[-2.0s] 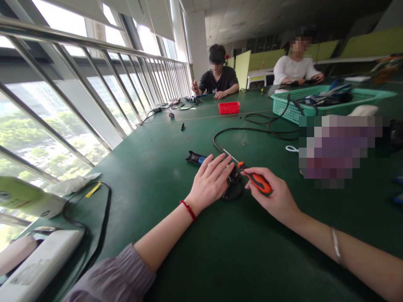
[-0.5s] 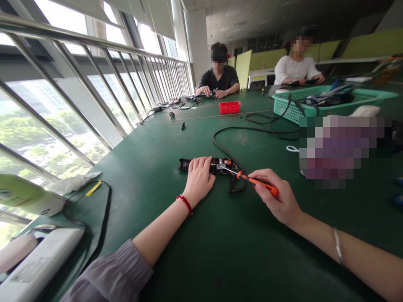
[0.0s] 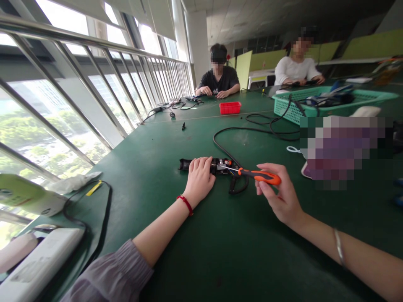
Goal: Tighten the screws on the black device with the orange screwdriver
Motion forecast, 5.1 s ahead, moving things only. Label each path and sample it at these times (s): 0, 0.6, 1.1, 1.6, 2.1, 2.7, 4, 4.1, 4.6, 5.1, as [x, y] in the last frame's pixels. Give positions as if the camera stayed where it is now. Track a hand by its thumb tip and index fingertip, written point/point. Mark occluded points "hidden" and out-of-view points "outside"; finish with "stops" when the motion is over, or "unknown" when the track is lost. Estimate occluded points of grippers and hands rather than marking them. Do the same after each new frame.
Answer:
orange and black screwdriver: [250, 174] [250, 177] [252, 180] [251, 181] [251, 178] [250, 180] [251, 176] [252, 177] [249, 187] [250, 181]
right hand: [259, 182]/[258, 169] [259, 183]/[258, 169] [260, 186]/[260, 170] [255, 188]/[257, 172] [258, 188]/[258, 173] [259, 190]/[259, 173] [259, 188]/[257, 170] [266, 186]/[257, 169] [256, 195]/[246, 181] [258, 191]/[257, 176]

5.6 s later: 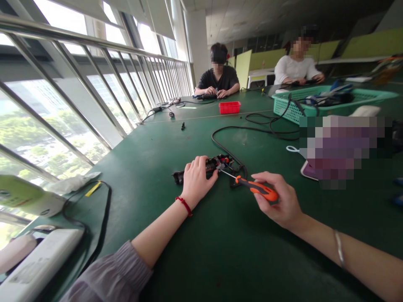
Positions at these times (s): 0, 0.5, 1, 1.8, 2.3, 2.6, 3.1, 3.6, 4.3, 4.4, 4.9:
right hand: [256, 192]/[253, 180] [254, 193]/[251, 184] [252, 192]/[249, 180] [254, 194]/[250, 180] [254, 193]/[256, 173] [250, 195]/[248, 177] [248, 197]/[241, 187] [251, 191]/[252, 179] [252, 191]/[254, 176] [252, 191]/[252, 178] [251, 191]/[251, 180]

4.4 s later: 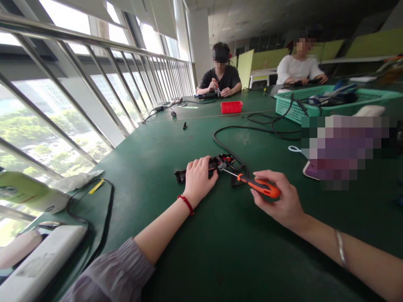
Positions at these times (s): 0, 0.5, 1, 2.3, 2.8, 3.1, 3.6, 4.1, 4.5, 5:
orange and black screwdriver: [250, 181] [250, 182] [250, 181] [250, 179] [251, 183] [250, 179] [250, 185] [252, 186] [258, 179] [256, 178]
right hand: [253, 190]/[254, 177] [253, 190]/[253, 179] [259, 192]/[258, 173] [257, 189]/[257, 176] [255, 189]/[253, 179] [255, 189]/[254, 176] [254, 189]/[252, 182] [255, 190]/[251, 188] [266, 178]/[260, 181] [262, 178]/[259, 178]

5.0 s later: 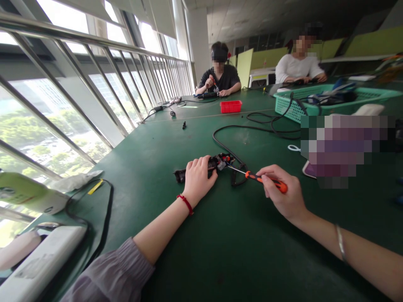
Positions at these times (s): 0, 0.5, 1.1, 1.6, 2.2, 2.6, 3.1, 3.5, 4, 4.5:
right hand: [262, 178]/[259, 178] [276, 168]/[265, 174] [267, 180]/[270, 185] [269, 178]/[274, 182] [270, 177]/[273, 179] [272, 175]/[276, 183] [270, 177]/[276, 186] [270, 176]/[276, 191] [272, 175]/[274, 192] [270, 176]/[277, 197]

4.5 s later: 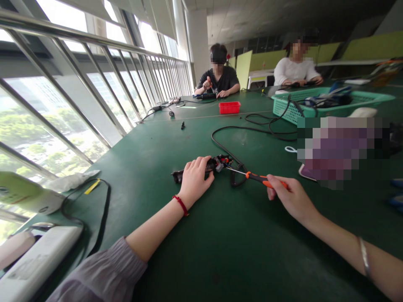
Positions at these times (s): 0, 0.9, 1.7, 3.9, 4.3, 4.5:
orange and black screwdriver: [256, 178] [256, 175] [254, 177] [248, 152] [248, 153] [251, 163]
right hand: [266, 177]/[272, 198] [264, 180]/[270, 183] [262, 182]/[269, 190] [250, 148]/[263, 157] [249, 146]/[267, 162] [256, 162]/[257, 160]

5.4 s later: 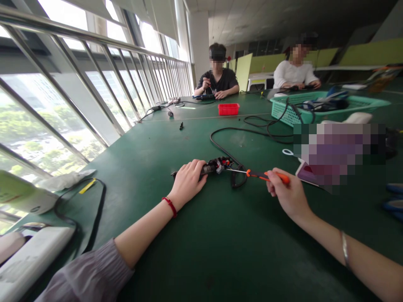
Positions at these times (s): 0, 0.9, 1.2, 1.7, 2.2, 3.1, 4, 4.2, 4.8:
orange and black screwdriver: [257, 175] [255, 174] [255, 178] [254, 171] [253, 174] [254, 176] [253, 180] [254, 182] [246, 197]
black corded device: [202, 169] [201, 169] [201, 169] [201, 168] [201, 169] [201, 168] [201, 168] [201, 169] [186, 178]
left hand: [205, 174]/[206, 167] [204, 175]/[206, 162] [204, 176]/[206, 162] [204, 175]/[206, 163] [204, 175]/[206, 163] [204, 175]/[206, 163] [208, 174]/[207, 162] [207, 174]/[205, 161] [193, 181]/[191, 171]
right hand: [266, 173]/[273, 188] [265, 175]/[268, 181] [270, 173]/[277, 194] [264, 177]/[269, 173] [263, 178]/[268, 182] [262, 178]/[269, 188] [259, 182]/[267, 195] [259, 184]/[265, 197] [253, 205]/[259, 209]

